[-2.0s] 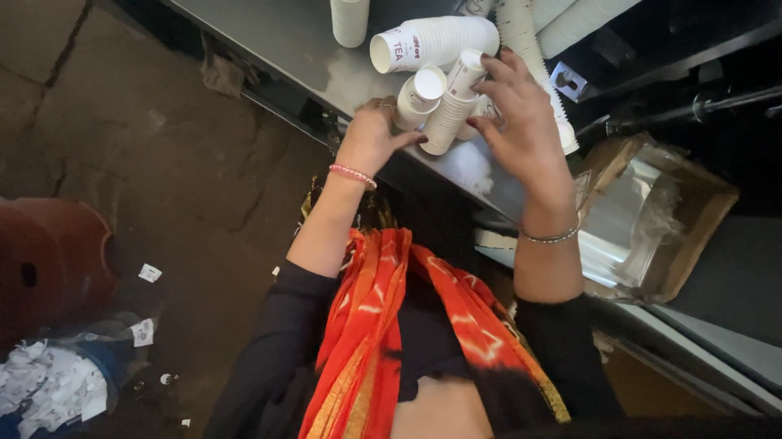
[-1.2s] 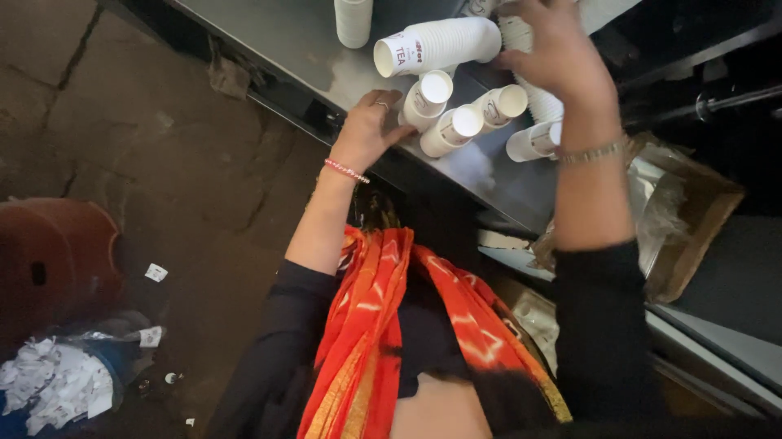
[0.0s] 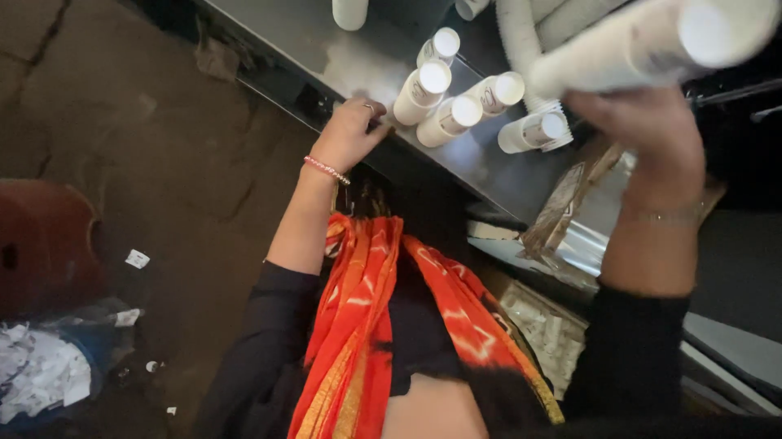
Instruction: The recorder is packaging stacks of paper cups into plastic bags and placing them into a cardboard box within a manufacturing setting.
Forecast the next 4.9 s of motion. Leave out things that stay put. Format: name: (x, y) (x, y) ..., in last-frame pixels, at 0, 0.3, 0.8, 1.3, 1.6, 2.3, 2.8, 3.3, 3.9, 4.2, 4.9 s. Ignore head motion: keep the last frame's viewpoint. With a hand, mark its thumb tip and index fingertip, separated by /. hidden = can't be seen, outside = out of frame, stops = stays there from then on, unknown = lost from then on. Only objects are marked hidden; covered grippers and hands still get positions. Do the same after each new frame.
tall stack of paper cups: (641, 46) (520, 142) (500, 134) (495, 119) (502, 120) (530, 102) (474, 135) (468, 129) (512, 128) (505, 134) (478, 158)
left hand: (392, 130)/(387, 111) (447, 159)/(443, 138) (471, 163)/(458, 131) (447, 146)/(441, 146) (463, 146)/(452, 151) (469, 148)/(459, 144) (456, 166)/(439, 137) (446, 147)/(435, 154) (453, 163)/(440, 169) (459, 163)/(450, 167) (460, 172)/(449, 163)
right hand: (574, 96)/(579, 59) (515, 161)/(517, 130) (487, 163)/(504, 104) (482, 139)/(509, 97) (485, 143)/(511, 101) (523, 122)/(553, 81) (468, 158)/(484, 117) (464, 145)/(483, 109) (521, 142)/(532, 121) (498, 158)/(505, 129) (473, 172)/(492, 141)

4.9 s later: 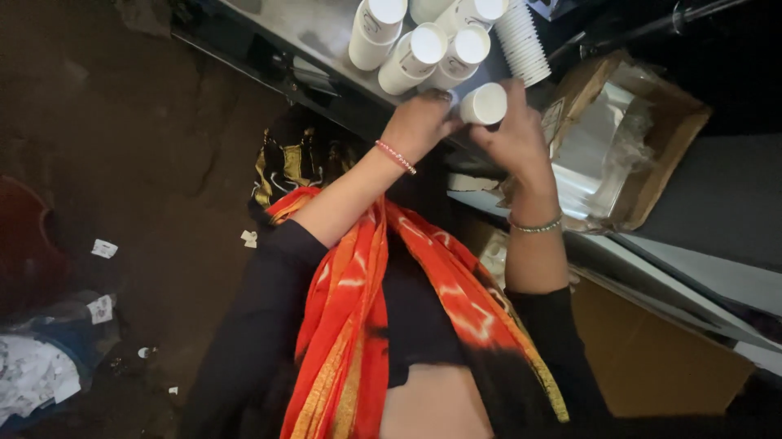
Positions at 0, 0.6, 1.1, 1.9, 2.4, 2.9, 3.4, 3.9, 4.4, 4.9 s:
long curved stack of paper cups: (520, 37) (519, 19) (555, 12) (663, 117) (582, 130) (613, 111) (602, 62) (616, 65) (594, 119) (536, 115)
left hand: (459, 120)/(446, 110) (463, 135)/(463, 104) (453, 126)/(461, 100) (469, 98)/(471, 105) (464, 123)/(460, 107) (487, 114)/(477, 78) (464, 92)/(449, 92) (494, 86)/(483, 100) (501, 117)/(481, 108) (493, 123)/(483, 93)
right hand: (474, 122)/(499, 85) (504, 48)/(532, 20) (506, 51)/outside (540, 137)/(561, 97) (496, 138)/(514, 96) (517, 118)/(566, 61) (519, 83)/(564, 29) (520, 85)/(546, 52) (529, 112)/(550, 80) (528, 116)/(561, 59)

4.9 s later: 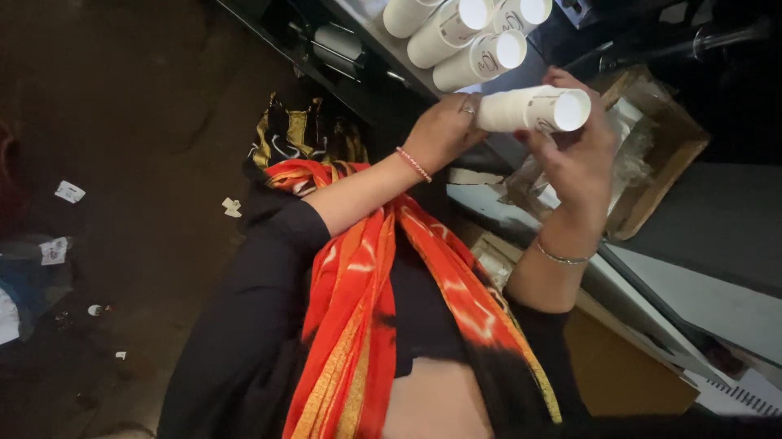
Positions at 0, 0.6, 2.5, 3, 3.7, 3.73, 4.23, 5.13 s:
long curved stack of paper cups: (533, 110) (534, 97) (511, 109) (467, 101) hidden hidden hidden hidden
short stack of paper cups: hidden hidden hidden (551, 93) (522, 80) (521, 80) (521, 80) (458, 127)
left hand: (485, 133)/(482, 102) (491, 111)/(469, 116) unknown
right hand: (520, 130)/(559, 81) (515, 116)/(560, 73) (495, 121)/(526, 93) (525, 119)/(577, 67) (501, 105)/(542, 58) (501, 106)/(542, 59) (499, 104)/(542, 59) (620, 141)/(620, 127)

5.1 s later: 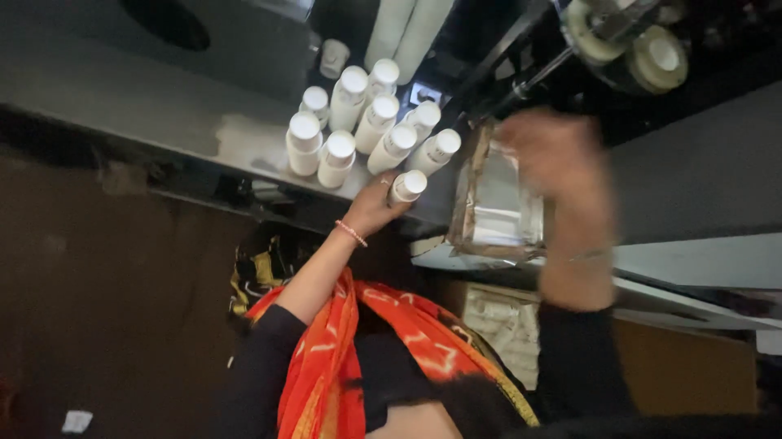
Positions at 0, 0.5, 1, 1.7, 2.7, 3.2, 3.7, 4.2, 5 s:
short stack of paper cups: (407, 188) (416, 182) (406, 170) hidden hidden hidden hidden hidden hidden
white stack of paper cups: hidden hidden hidden (400, 152) (383, 153) (359, 159) (356, 161) (370, 184) (365, 163)
left hand: (413, 204)/(406, 178) (418, 199)/(414, 175) (406, 190)/(401, 165) (406, 186)/(395, 163) (377, 184)/(357, 168) (366, 175)/(361, 186) (367, 175)/(368, 184) (351, 192)/(347, 198) (385, 202)/(378, 205)

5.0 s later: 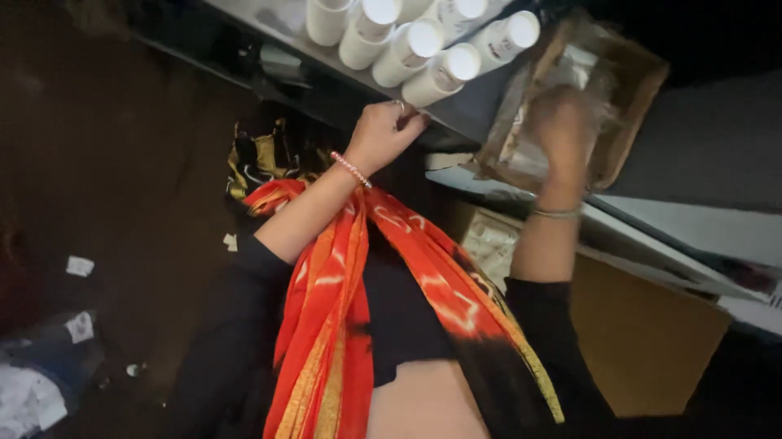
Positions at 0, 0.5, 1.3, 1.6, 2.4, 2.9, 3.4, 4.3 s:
white stack of paper cups: (440, 76) (440, 76) (440, 76) (440, 76) (415, 131) (425, 175) (518, 263) hidden
clear plastic bag: (556, 116) (531, 116) (485, 147) (470, 150) (414, 128) (437, 154) (518, 260) hidden
left hand: (425, 118)/(414, 119) (450, 103)/(452, 112) (453, 97)/(458, 92) (472, 165)/(473, 160) (400, 108)/(403, 99) (433, 161)/(441, 133) (434, 135)/(433, 136) (478, 124)/(480, 122)
right hand: (548, 113)/(553, 91) (547, 115)/(547, 110) (488, 106)/(480, 112) (461, 99)/(467, 104) (450, 96)/(453, 89) (483, 101)/(492, 99) (512, 179)/(516, 180) (500, 151)/(500, 148)

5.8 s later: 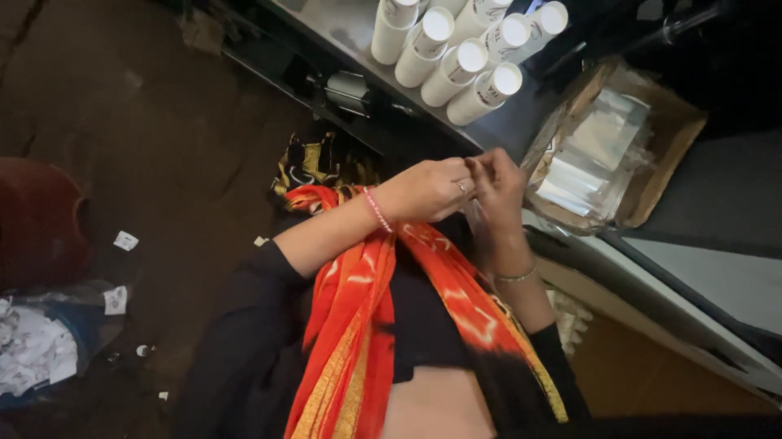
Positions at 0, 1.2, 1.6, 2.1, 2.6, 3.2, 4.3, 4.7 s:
white stack of paper cups: (484, 95) (448, 201) (539, 272) hidden hidden hidden hidden hidden
white stack of paper cups: (503, 39) (503, 39) (503, 39) (503, 39) (503, 39) (510, 61) (485, 110) (485, 99)
clear plastic bag: (479, 219) (463, 180) (541, 266) hidden hidden hidden hidden hidden
clear plastic bag: hidden hidden hidden (587, 135) (502, 187) (442, 230) (454, 222) (471, 216)
left hand: (473, 194)/(462, 190) (464, 175)/(475, 155) (494, 207)/(496, 201) (500, 212)/(496, 207) (493, 142)/(505, 144) (456, 190)/(445, 185) (460, 192)/(467, 190) (467, 161)/(487, 135)
right hand: (476, 162)/(476, 165) (520, 134)/(519, 126) (532, 245)/(544, 240) (557, 151)/(557, 136) (523, 184)/(530, 178) (508, 77)/(519, 67) (498, 111)/(518, 100) (478, 174)/(487, 171)

